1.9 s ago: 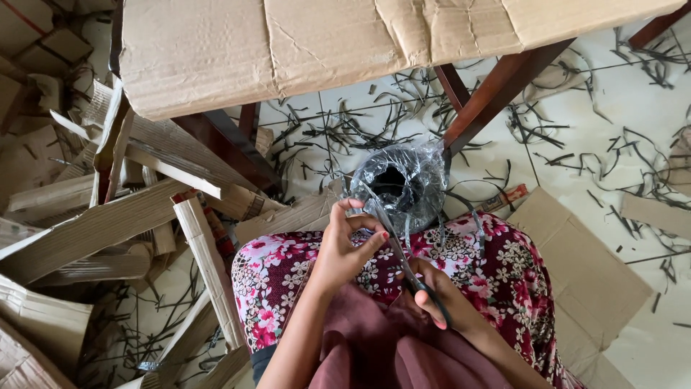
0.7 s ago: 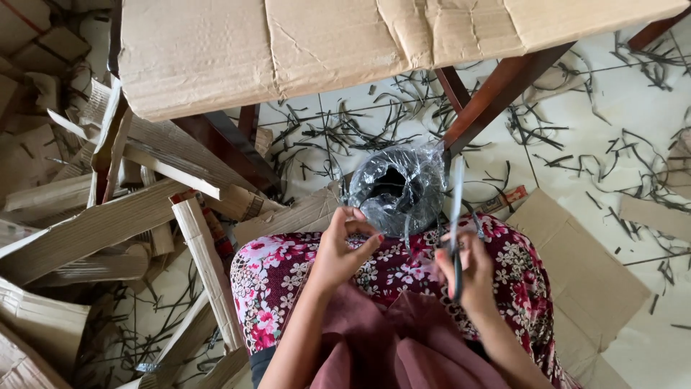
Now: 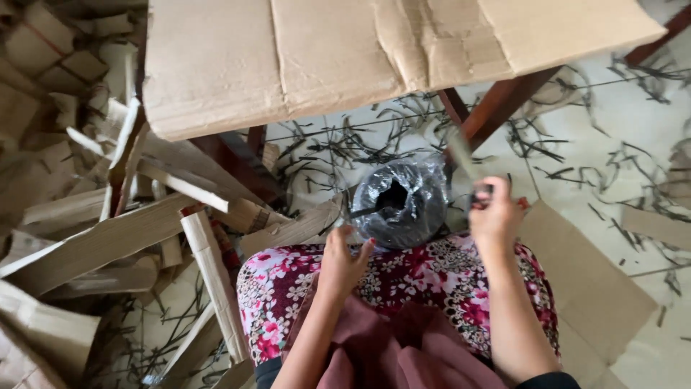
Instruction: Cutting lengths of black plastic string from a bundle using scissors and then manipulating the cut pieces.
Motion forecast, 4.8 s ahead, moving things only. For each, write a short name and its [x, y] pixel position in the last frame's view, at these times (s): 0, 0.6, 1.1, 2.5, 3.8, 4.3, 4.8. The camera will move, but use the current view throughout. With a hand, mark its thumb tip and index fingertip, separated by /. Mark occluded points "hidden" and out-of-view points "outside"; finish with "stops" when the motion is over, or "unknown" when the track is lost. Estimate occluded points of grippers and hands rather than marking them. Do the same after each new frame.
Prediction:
black and pink scissors: [473, 178] [451, 215] [475, 221] [431, 233] [401, 198] stops
plastic-wrapped black string roll: [399, 203] [386, 222] [318, 202] [181, 320] stops
length of black plastic string: [345, 211] hidden hidden hidden [411, 231] [412, 237] [415, 237]
left hand: [371, 242]/[352, 231] [369, 239]/[346, 228] [303, 230]/[272, 202] [360, 221]/[361, 209] [402, 244]/[401, 230] [404, 245]/[405, 235] [404, 242]/[408, 235]
right hand: [479, 200]/[485, 182] [443, 226]/[459, 211] [473, 239]/[483, 216] [438, 257]/[441, 240] [421, 248]/[422, 220] [421, 246]/[419, 235] [422, 246]/[424, 233]

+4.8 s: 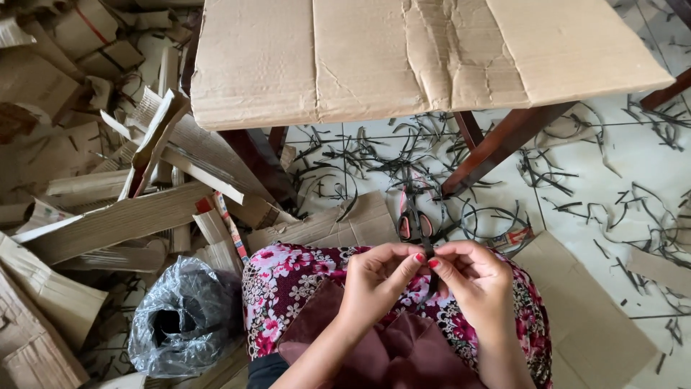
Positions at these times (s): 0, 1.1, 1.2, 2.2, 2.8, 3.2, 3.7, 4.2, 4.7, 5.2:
length of black plastic string: [429, 257] [418, 258] [418, 259] [421, 280] [420, 265] [418, 262] [418, 260] [418, 261] [417, 264] [426, 278]

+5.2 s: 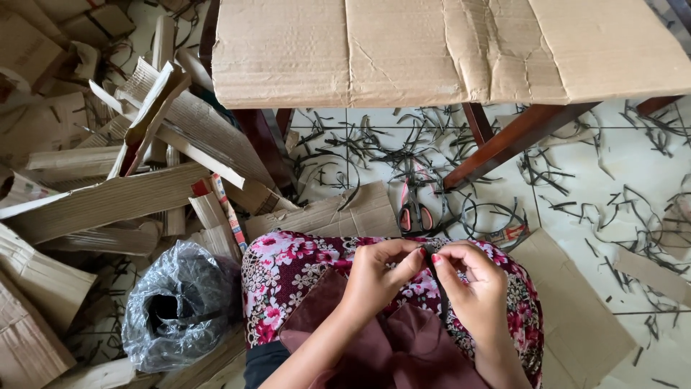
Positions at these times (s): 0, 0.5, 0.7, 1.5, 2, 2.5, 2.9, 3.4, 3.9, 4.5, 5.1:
length of black plastic string: [434, 272] [430, 269] [429, 270] [432, 286] [431, 283] [436, 287] [435, 284] [436, 288] [436, 284] [429, 274] [435, 254]
left hand: [419, 258]/[424, 255] [421, 262]/[421, 253] [420, 270]/[421, 251] [423, 269]/[423, 260] [423, 268]/[421, 262] [422, 277]/[428, 256] [423, 269]/[427, 266] [429, 273]/[431, 267] [430, 280]/[430, 270] [387, 233]/[390, 236] [413, 282]/[396, 236]
right hand: [437, 263]/[438, 254] [434, 260]/[434, 248] [431, 263]/[434, 248] [442, 268]/[438, 253] [441, 276]/[439, 259] [441, 278]/[441, 263] [445, 283]/[446, 274] [443, 289]/[450, 282] [446, 282]/[448, 267] [474, 269]/[479, 264] [465, 251]/[465, 255]

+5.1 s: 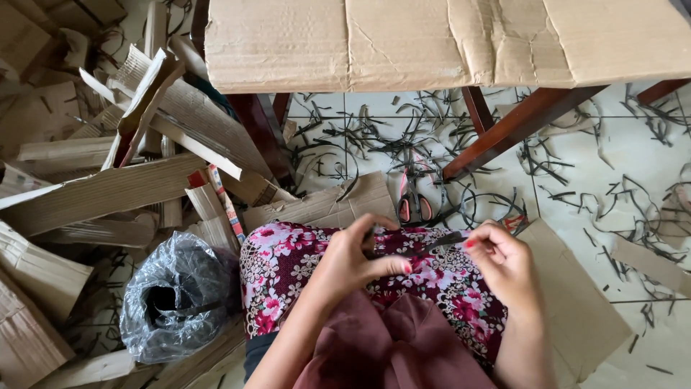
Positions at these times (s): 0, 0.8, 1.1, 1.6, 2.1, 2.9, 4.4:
length of black plastic string: [434, 245] [315, 225] [284, 221] [384, 234] [404, 230] [426, 236] [432, 261]
left hand: [412, 273]/[395, 227] [318, 203]/[324, 204] [291, 203]/[296, 204] [398, 265]/[393, 233] [416, 267]/[427, 249] [418, 231]/[419, 214] [419, 242]/[426, 240]
right hand: [464, 242]/[464, 245] [503, 223]/[507, 239] [503, 334]/[512, 300] [420, 241]/[431, 227] [433, 240]/[426, 234] [423, 276]/[423, 272] [450, 263]/[449, 257]

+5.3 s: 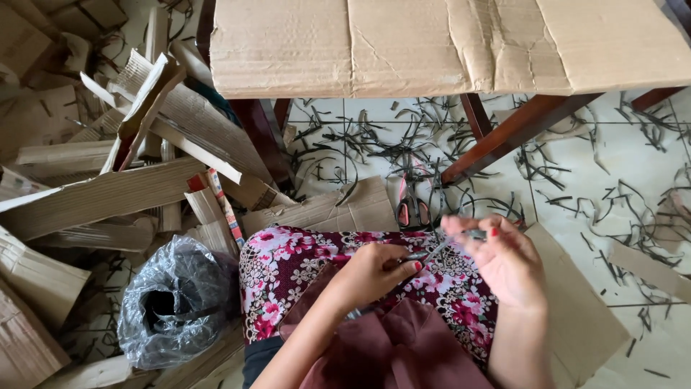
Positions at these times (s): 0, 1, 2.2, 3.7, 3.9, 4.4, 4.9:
length of black plastic string: [437, 250] [467, 253] [430, 258] [428, 238] [422, 237] [462, 241] [421, 246]
left hand: [416, 266]/[412, 268] [419, 275]/[412, 245] [427, 245]/[435, 244] [414, 237]/[411, 235] [401, 230]/[399, 231] [410, 243]/[411, 243] [426, 271]/[424, 253]
right hand: [491, 228]/[482, 241] [477, 225]/[478, 248] [449, 243]/[445, 231] [468, 231]/[463, 230] [476, 227]/[472, 222] [479, 236]/[473, 243] [426, 268]/[429, 280]

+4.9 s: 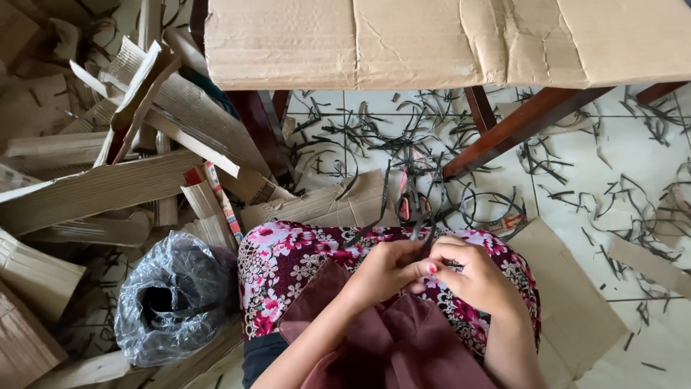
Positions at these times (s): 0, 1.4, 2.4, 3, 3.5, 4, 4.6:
length of black plastic string: [426, 242] [380, 247] [413, 219] [426, 241] [422, 246] [433, 256] [425, 259]
thin black plastic strip: [380, 214] [382, 209] [409, 200] [414, 213] [407, 213] [417, 261] [412, 253]
left hand: [432, 268]/[429, 249] [398, 260]/[394, 252] [410, 223]/[413, 220] [428, 243]/[422, 207] [417, 218]/[419, 215] [427, 232]/[427, 235] [426, 237]/[424, 236]
right hand: [431, 264]/[434, 277] [393, 219]/[382, 197] [420, 236]/[413, 237] [422, 236]/[422, 241] [423, 278]/[427, 276] [438, 236]/[438, 225] [440, 229]/[435, 229]

